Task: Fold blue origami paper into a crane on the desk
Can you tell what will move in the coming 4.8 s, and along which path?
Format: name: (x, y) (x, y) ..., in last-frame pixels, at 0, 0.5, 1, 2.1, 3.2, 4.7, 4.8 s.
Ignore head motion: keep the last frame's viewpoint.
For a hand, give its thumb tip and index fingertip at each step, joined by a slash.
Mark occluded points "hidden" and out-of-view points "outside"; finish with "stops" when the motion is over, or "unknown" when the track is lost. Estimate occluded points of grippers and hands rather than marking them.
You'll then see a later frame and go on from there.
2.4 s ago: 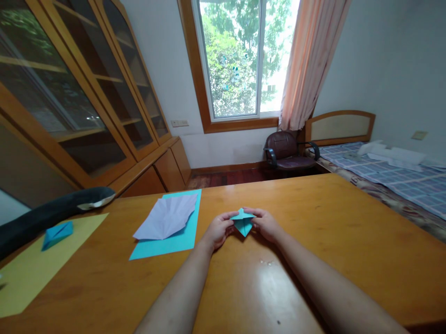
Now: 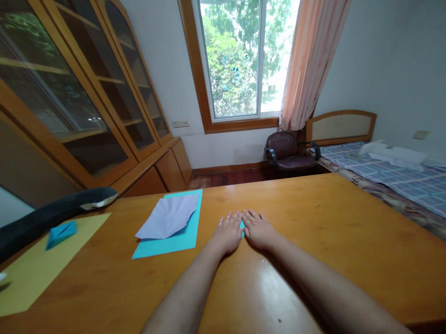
left hand: (243, 229)/(244, 216) (237, 241)/(240, 228) (236, 231)/(238, 227) (238, 224)/(241, 217) (240, 215)/(240, 219) (245, 221)/(248, 222) (245, 223)/(248, 222)
right hand: (244, 229)/(240, 215) (244, 230)/(240, 221) (250, 227)/(242, 225) (248, 224)/(247, 218) (245, 214)/(245, 219) (247, 216)/(251, 214) (247, 217)/(250, 215)

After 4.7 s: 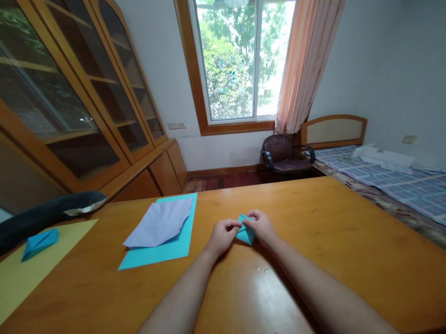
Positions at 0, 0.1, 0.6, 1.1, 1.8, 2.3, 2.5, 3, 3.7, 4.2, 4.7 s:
folded blue origami paper: (245, 230) (245, 231) (245, 232) (246, 229) (242, 232) (239, 232) (238, 232) (237, 230) (235, 226) (238, 220) (235, 220)
left hand: (240, 227)/(243, 227) (241, 229)/(244, 228) (239, 231)/(241, 228) (240, 231)/(229, 230) (240, 232)/(231, 226) (242, 230)/(233, 222) (241, 230)/(232, 221) (239, 228)/(232, 221) (231, 215)/(231, 215) (231, 219)/(230, 212) (238, 229)/(244, 219)
right hand: (242, 221)/(247, 220) (242, 222)/(246, 220) (243, 229)/(245, 221) (244, 226)/(248, 219) (241, 229)/(245, 222) (241, 230)/(243, 224) (241, 229)/(243, 224) (244, 223)/(243, 223) (243, 219)/(244, 216) (242, 220)/(241, 225) (242, 226)/(235, 225)

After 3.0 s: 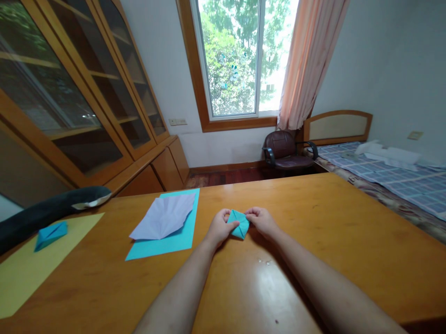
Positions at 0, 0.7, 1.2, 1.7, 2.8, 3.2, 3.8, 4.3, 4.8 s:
folded blue origami paper: (239, 225) (237, 221) (240, 214) (237, 214) (238, 219) (239, 219) (240, 214) stops
left hand: (241, 222)/(234, 216) (233, 210)/(233, 210) (233, 213)/(232, 207) (240, 223)/(246, 214) (236, 225)/(230, 216) (237, 226)/(240, 217) (237, 222)/(238, 218) (239, 214)/(237, 221) (238, 212)/(233, 219)

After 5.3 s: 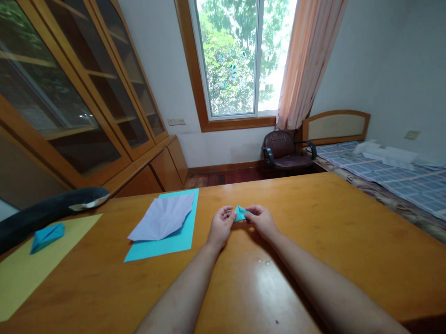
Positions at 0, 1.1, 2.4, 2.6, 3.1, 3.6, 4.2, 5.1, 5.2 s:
folded blue origami paper: (240, 214) (236, 219) (238, 217) (239, 217) (249, 205) (248, 206) (245, 208) (246, 217) (246, 217)
left hand: (237, 212)/(233, 210) (235, 213)/(230, 213) (235, 212)/(231, 212) (236, 211)/(231, 212) (242, 215)/(241, 214) (241, 214)/(240, 217) (239, 215)/(239, 218) (239, 218)/(238, 221) (236, 212)/(236, 217)
right hand: (243, 214)/(245, 212) (243, 216)/(246, 216) (236, 220)/(240, 224) (235, 222)/(240, 226) (247, 208)/(248, 214) (246, 209)/(247, 216) (249, 208)/(251, 201) (246, 213)/(247, 210) (247, 213)/(248, 209)

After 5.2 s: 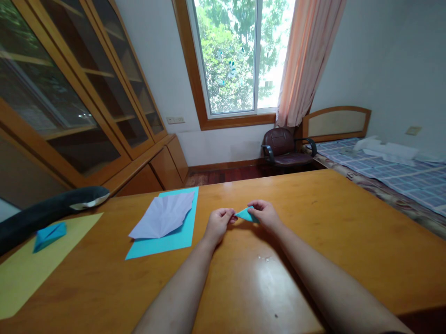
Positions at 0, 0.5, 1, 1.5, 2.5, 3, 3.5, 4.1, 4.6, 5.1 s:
left hand: (235, 210)/(236, 215) (238, 213)/(237, 216) (233, 206)/(233, 210) (239, 213)/(233, 210) (243, 219)/(237, 211) (245, 220)/(239, 207) (243, 215)/(238, 207) (243, 219)/(240, 208) (237, 218)/(241, 210) (237, 217)/(241, 214)
right hand: (246, 210)/(247, 207) (246, 210)/(248, 207) (247, 209)/(249, 207) (245, 211)/(248, 209) (243, 213)/(244, 213) (245, 208)/(246, 213) (239, 212)/(236, 212) (240, 216)/(234, 212) (244, 215)/(237, 214) (246, 215)/(241, 214)

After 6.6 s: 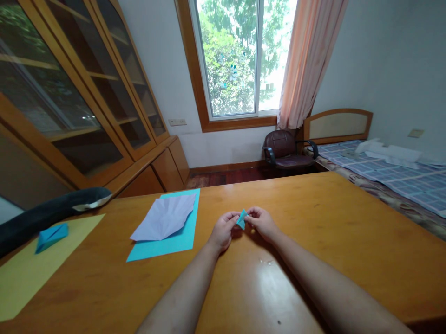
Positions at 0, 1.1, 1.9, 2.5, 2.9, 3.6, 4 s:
right hand: (243, 218)/(246, 217) (243, 217)/(247, 218) (242, 218)/(244, 216) (241, 221)/(241, 215) (241, 224)/(237, 215) (245, 225)/(241, 222) (247, 223)/(245, 222)

